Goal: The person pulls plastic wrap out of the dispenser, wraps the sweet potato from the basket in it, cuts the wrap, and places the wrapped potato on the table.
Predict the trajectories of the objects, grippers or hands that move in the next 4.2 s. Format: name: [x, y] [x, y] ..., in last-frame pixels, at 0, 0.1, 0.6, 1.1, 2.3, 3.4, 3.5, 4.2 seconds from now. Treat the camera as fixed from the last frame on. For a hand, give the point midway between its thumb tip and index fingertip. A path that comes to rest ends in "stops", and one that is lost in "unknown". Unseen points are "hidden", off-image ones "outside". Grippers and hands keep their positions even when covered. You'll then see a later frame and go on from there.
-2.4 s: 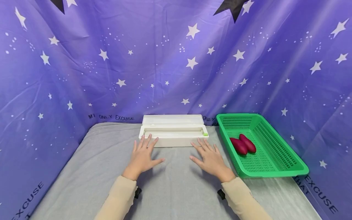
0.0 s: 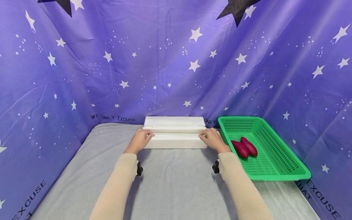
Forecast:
clear plastic wrap sheet: [176, 136] [176, 135] [176, 135] [176, 134] [177, 130] [177, 127] [177, 126] [177, 123]
left hand: [155, 136] [155, 135] [155, 134] [155, 133] [155, 128] [153, 122] [153, 121] [152, 116]
right hand: [202, 137] [202, 137] [202, 136] [203, 136] [203, 130] [206, 122] [206, 121] [208, 117]

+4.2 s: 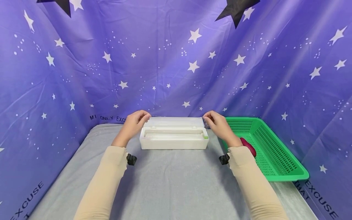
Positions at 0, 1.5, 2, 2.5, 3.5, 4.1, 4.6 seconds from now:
clear plastic wrap sheet: [177, 123] [177, 118] [177, 116] [178, 116] [178, 128] [178, 130] [178, 141]
left hand: [151, 116] [148, 108] [146, 105] [145, 105] [147, 120] [150, 122] [152, 133]
right hand: [207, 118] [213, 109] [215, 106] [217, 107] [219, 127] [216, 129] [211, 137]

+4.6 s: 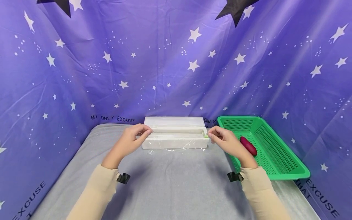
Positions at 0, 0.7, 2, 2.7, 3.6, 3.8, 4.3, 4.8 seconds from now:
clear plastic wrap sheet: [178, 141] [178, 154] [177, 170] [177, 172] stops
left hand: [153, 133] [154, 152] [155, 182] [155, 186] [159, 167] [162, 164] [169, 161] [179, 162]
right hand: [211, 136] [205, 159] [206, 186] [206, 187] [210, 168] [215, 160] [229, 144] [240, 134]

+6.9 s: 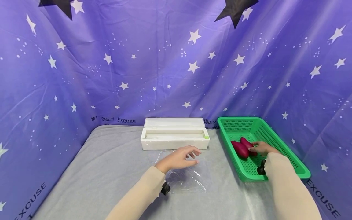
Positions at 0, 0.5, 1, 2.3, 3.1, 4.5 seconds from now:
purple sweet potato: [249, 147] [249, 146] [250, 141] [235, 139] [218, 148] [192, 160]
left hand: [203, 158] [207, 156] [208, 153] [216, 144] [215, 144] [188, 159]
right hand: [254, 147] [255, 147] [257, 143] [242, 139] [225, 148] [197, 163]

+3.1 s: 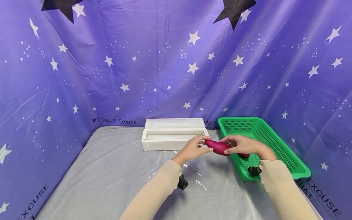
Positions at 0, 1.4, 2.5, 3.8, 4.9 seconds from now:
purple sweet potato: [218, 147] [192, 160] [183, 177] [182, 181] [182, 181]
left hand: [215, 144] [189, 159] [179, 179] [169, 181] [167, 192]
right hand: [226, 148] [198, 162] [188, 179] [199, 183] [204, 193]

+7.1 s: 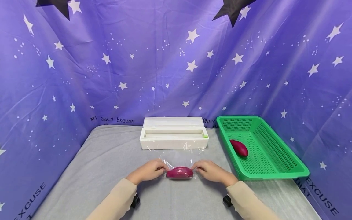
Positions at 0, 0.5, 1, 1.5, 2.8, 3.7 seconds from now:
purple sweet potato: [180, 173] [179, 172] [180, 172] [180, 172] [179, 167] [179, 162]
clear plastic wrap sheet: [177, 161] [177, 159] [179, 159] [179, 158] [177, 155] [177, 152]
left hand: [168, 172] [166, 166] [177, 171] [180, 173] [177, 168] [175, 160]
right hand: [196, 171] [196, 171] [196, 172] [196, 172] [186, 170] [185, 163]

